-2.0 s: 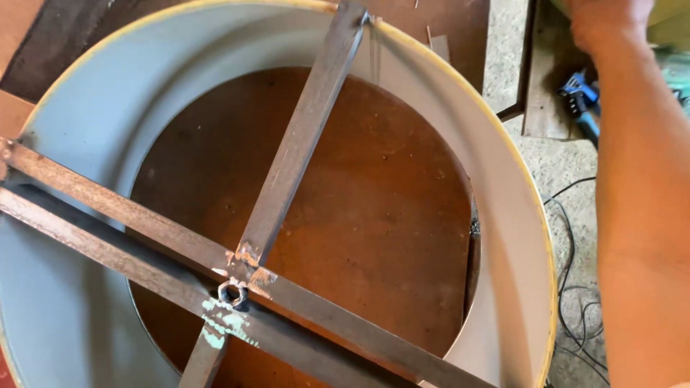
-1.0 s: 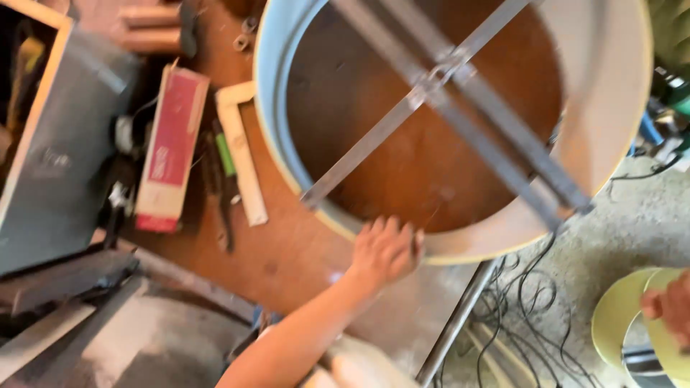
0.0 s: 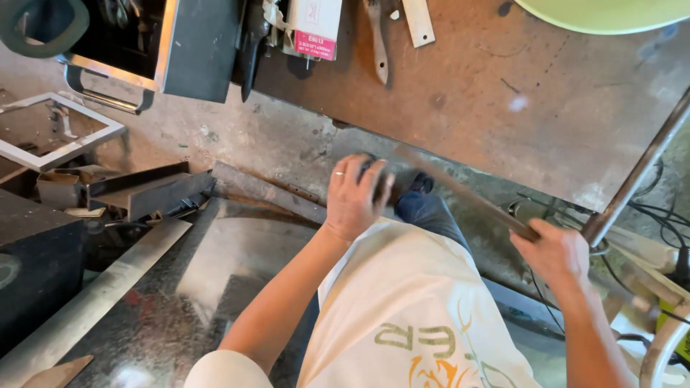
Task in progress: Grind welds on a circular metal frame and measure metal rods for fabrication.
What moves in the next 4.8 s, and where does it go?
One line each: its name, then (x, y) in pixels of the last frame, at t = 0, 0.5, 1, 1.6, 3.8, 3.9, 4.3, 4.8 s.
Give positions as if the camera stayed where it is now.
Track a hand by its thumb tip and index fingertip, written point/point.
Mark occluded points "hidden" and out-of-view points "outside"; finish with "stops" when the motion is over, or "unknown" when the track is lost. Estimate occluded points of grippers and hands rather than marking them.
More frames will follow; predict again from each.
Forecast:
long steel rod: (474, 199) (512, 181) (535, 145) (524, 146) stops
red and white welding electrode box: (315, 26) (315, 26) (315, 26) outside outside stops
large dark green tin snips: (43, 27) (43, 27) (43, 27) (43, 27) hidden hidden outside outside
left hand: (394, 179)/(385, 164) (420, 206)/(400, 202) (464, 169)/(433, 172) (341, 35)/outside unknown
right hand: (513, 233)/(530, 236) (491, 207)/(499, 194) (504, 265)/(507, 255) (493, 226)/(496, 218) (389, 151)/(396, 145) (386, 152)/(394, 145) (407, 202)/(414, 199) (435, 245)/(443, 243)

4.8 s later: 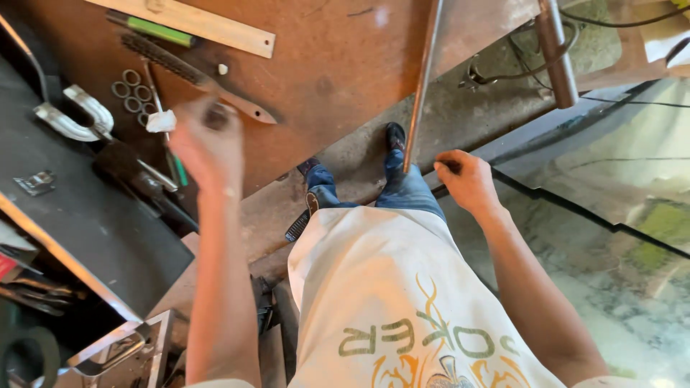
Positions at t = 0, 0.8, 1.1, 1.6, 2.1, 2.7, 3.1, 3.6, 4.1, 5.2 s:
long steel rod: (424, 81) (415, 128) (422, 125) (421, 121) (419, 119) (415, 119) (414, 116) (417, 105) (415, 105) (421, 32)
small steel ring: (217, 115) (404, 164) (407, 166) (404, 159) (405, 157) (403, 158) (402, 157) (403, 162) (397, 159) (382, 152)
left hand: (228, 114)/(215, 103) (394, 169)/(395, 162) (398, 169)/(397, 160) (404, 163)/(396, 157) (412, 159)/(396, 155) (411, 160)/(401, 153) (411, 160)/(397, 151) (403, 162)/(404, 154) (407, 157)/(395, 157) (335, 171)/(321, 174)
right hand: (438, 168)/(440, 160) (412, 128)/(407, 132) (408, 133)/(407, 134) (410, 128)/(410, 130) (409, 125)/(411, 128) (409, 125)/(410, 128) (408, 125)/(410, 128) (411, 128)/(409, 130) (407, 126)/(407, 129) (401, 142)/(408, 135)

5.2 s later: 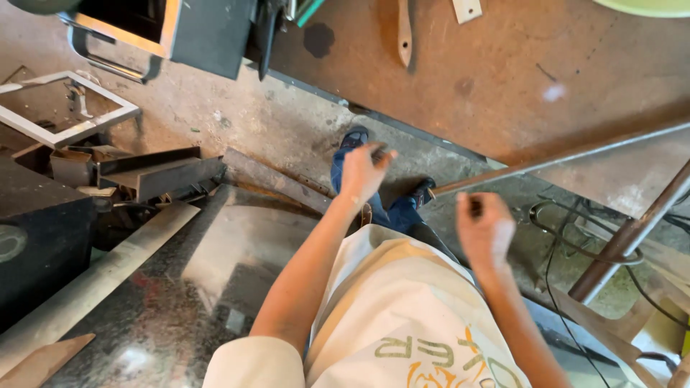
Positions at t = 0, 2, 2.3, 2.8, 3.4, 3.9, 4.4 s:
yellow-handled hammer: hidden hidden outside outside (223, 35) (355, 144) (426, 270)
left hand: (398, 152)/(386, 144) outside outside unknown
right hand: (463, 190)/(472, 192) outside/(345, 0) outside outside (242, 83)/(228, 25) (353, 168)/(355, 139) (414, 237)/(427, 224)

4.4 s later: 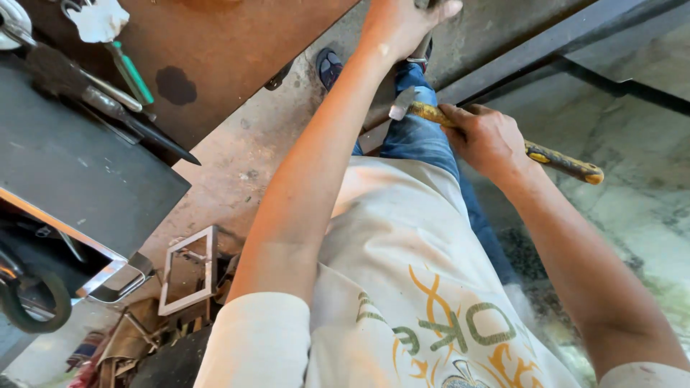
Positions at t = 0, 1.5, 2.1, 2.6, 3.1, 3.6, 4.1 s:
yellow-handled hammer: (491, 138) outside hidden hidden hidden hidden hidden
right hand: (445, 130)/(441, 105) outside unknown

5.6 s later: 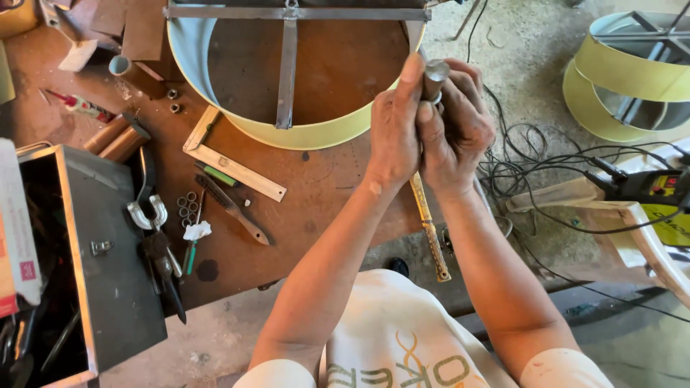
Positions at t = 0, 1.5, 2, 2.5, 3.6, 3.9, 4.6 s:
long steel rod: (432, 88) (376, 150) (414, 78) (409, 82) (406, 144) (421, 150) (471, 114)
small steel ring: (431, 97) hidden hidden hidden (385, 163) (411, 160) (418, 162)
left hand: (407, 67)/(434, 105) (407, 105)/(397, 121) (421, 78)/(420, 83) (417, 80)/(414, 71) (260, 150)/(264, 143) (178, 242)/(183, 243) (255, 132)/(250, 131)
right hand: (423, 105)/(424, 77) (365, 179)/(364, 176) (331, 159)/(337, 163) (347, 154)/(355, 162) (415, 94)/(423, 123) (437, 118)/(454, 133) (462, 86)/(464, 111)

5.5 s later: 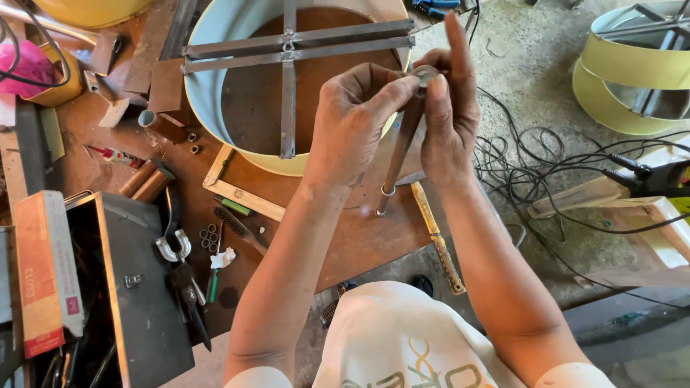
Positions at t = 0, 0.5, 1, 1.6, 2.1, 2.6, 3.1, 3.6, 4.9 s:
long steel rod: (408, 129) (406, 121) (399, 114) (389, 106) (388, 95) (391, 104) (378, 122) (380, 126) (316, 182)
small steel ring: (425, 75) (420, 88) (401, 90) (389, 92) (390, 95) (391, 99) hidden hidden (338, 183)
left hand: (407, 82)/(411, 93) (397, 79)/(402, 89) (378, 79)/(414, 105) (365, 80)/(402, 90) (365, 78)/(405, 109) (356, 86)/(403, 95) (353, 117)/(394, 123) (356, 129)/(391, 142) (326, 160)/(344, 183)
right hand: (441, 84)/(451, 38) (424, 100)/(409, 76) (400, 99)/(388, 81) (390, 96)/(381, 82) (375, 99)/(376, 78) (377, 117)/(382, 84) (367, 142)/(370, 126) (375, 155)/(373, 133) (376, 189)/(361, 209)

